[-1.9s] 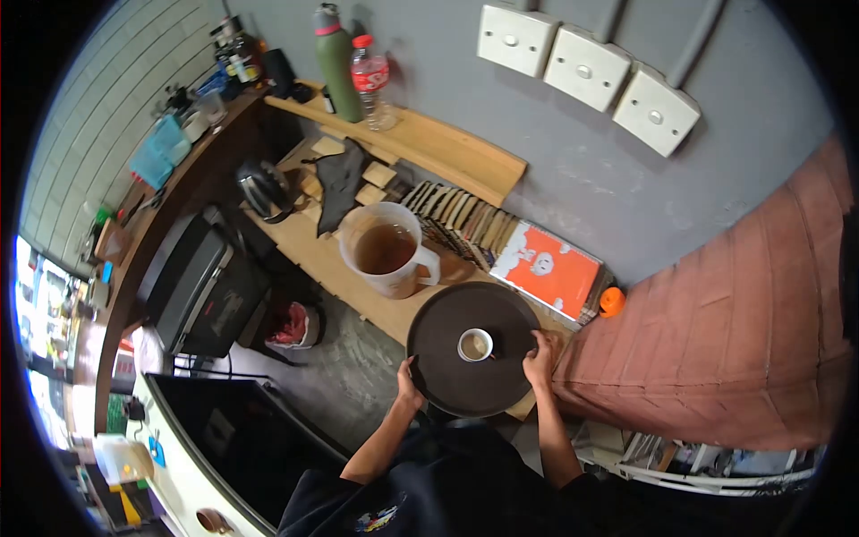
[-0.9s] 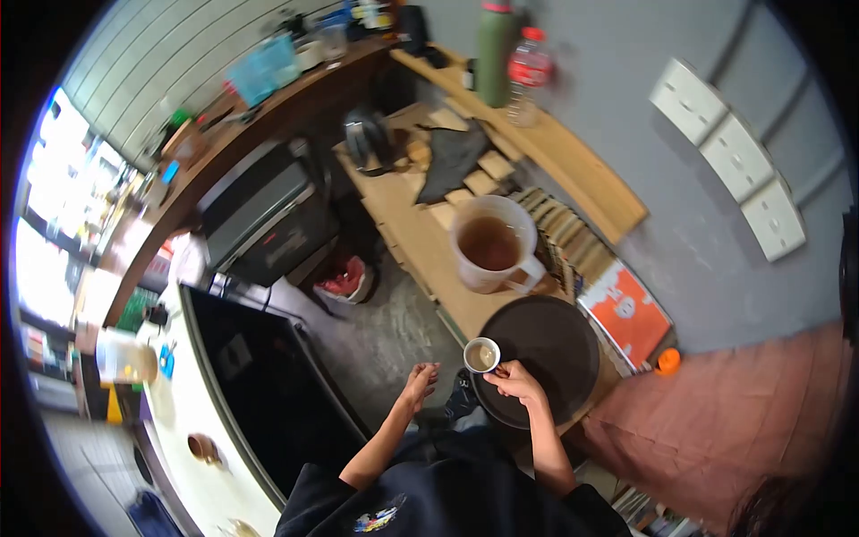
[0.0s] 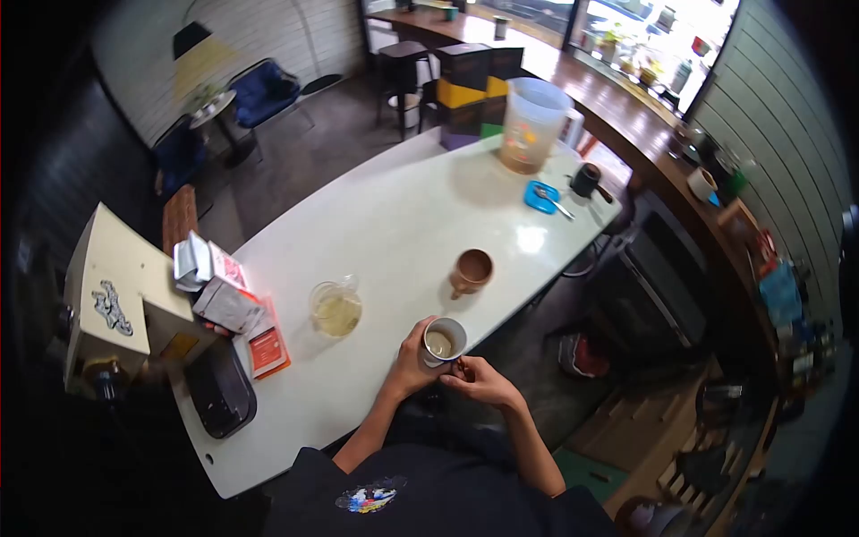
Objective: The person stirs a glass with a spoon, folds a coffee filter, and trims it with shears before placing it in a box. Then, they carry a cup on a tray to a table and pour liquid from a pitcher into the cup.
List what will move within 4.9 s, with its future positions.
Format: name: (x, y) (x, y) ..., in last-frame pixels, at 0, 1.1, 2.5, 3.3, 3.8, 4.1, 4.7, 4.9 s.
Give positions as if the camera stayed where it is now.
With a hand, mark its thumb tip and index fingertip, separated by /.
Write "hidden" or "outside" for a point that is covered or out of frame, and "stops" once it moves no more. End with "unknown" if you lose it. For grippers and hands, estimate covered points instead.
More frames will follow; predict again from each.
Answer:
mug with white interior: (443, 344) (421, 288) (410, 269) stops
brown ceramic mug: (471, 271) (473, 264) (446, 248) stops
small glass pitcher: (336, 309) (336, 309) (336, 309) (336, 309) (333, 312) (337, 304) (369, 316) (383, 316)
left hand: (452, 360)/(438, 318) (437, 297)/(413, 262) (425, 289)/(395, 260) (390, 308)/(362, 304) (355, 304)/(313, 308) (356, 299)/(315, 295) (390, 327)/(347, 296) (404, 331)/(363, 295)
right hand: (442, 378)/(464, 379) (475, 285)/(469, 240) (454, 267)/(434, 224) (450, 264)/(436, 221) (449, 265)/(439, 220) (455, 247)/(453, 213) (399, 315)/(397, 305) (408, 314)/(418, 318)

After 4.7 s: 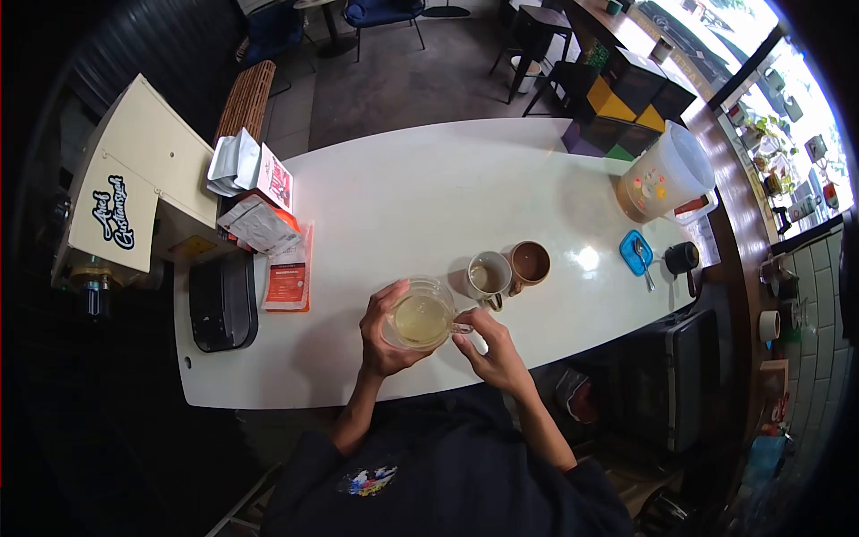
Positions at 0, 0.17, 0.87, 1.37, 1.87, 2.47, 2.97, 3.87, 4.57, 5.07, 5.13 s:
mug with white interior: (487, 275) (487, 275) (487, 276) (467, 274) (432, 273) stops
brown ceramic mug: (528, 264) (528, 264) (528, 264) (528, 264) (528, 264) (527, 263) (521, 267) (526, 279) stops
small glass pitcher: (420, 315) (436, 322) (523, 335) (536, 337) (544, 326) (584, 288) (590, 278) stops
left hand: (437, 335)/(405, 285) (450, 347)/(424, 291) (486, 306)/(474, 247) (477, 301)/(469, 252) (430, 303)/(422, 245) (535, 286)/(508, 237) (541, 283)/(518, 243) (538, 296)/(530, 250) (534, 295)/(518, 248) (536, 296)/(522, 250) (537, 298)/(525, 251)
right hand: (455, 334)/(457, 319) (465, 336)/(472, 341) (550, 349)/(552, 368) (562, 353)/(564, 371) (572, 340)/(576, 360) (609, 297)/(616, 319) (615, 283)/(623, 304) stops

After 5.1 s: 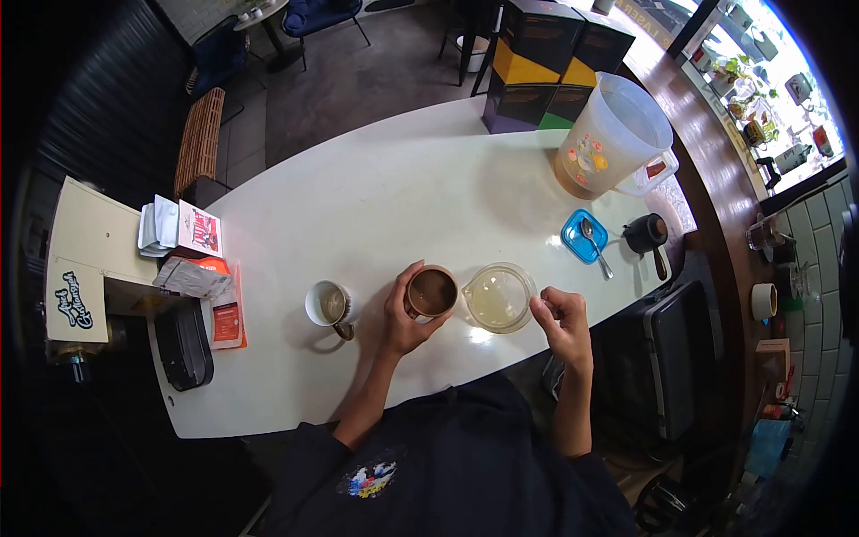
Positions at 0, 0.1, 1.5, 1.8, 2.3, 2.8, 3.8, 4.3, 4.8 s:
small glass pitcher: (498, 298) (497, 297) (506, 284) (510, 271) (485, 269) (480, 266) (480, 256) (474, 260) (462, 266)
right hand: (531, 299)/(548, 320) (529, 299)/(547, 320) (528, 284)/(552, 297) (525, 269)/(556, 278) (490, 269)/(522, 267) (483, 273)/(510, 266) (485, 269)/(512, 254) (475, 276)/(508, 263) (465, 284)/(486, 272)

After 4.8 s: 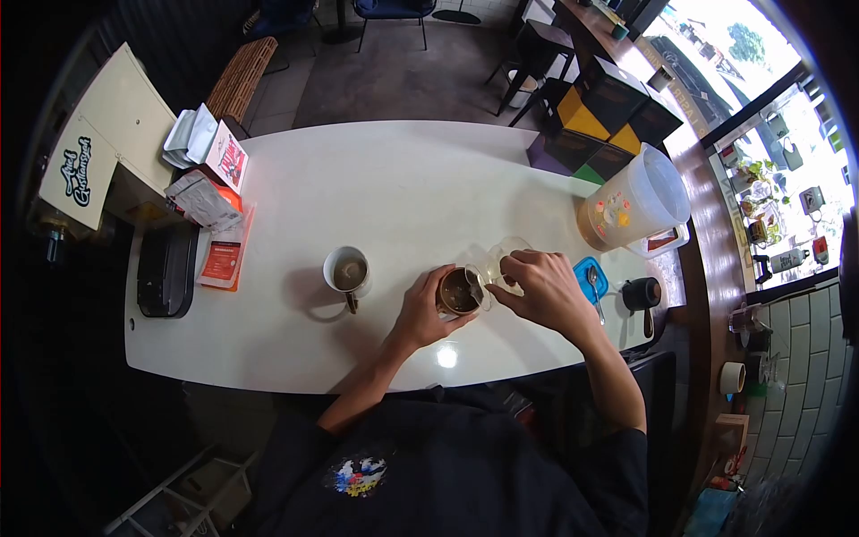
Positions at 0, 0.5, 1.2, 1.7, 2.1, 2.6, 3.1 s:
small glass pitcher: (497, 270) (491, 268) (492, 268) (491, 271) (495, 272) (508, 274) (527, 277)
right hand: (495, 286)/(516, 281) (482, 294)/(499, 287) (479, 300)/(492, 292) (478, 311)/(486, 305) (490, 322)/(485, 313) (503, 300)/(522, 300) (555, 283)/(558, 307)

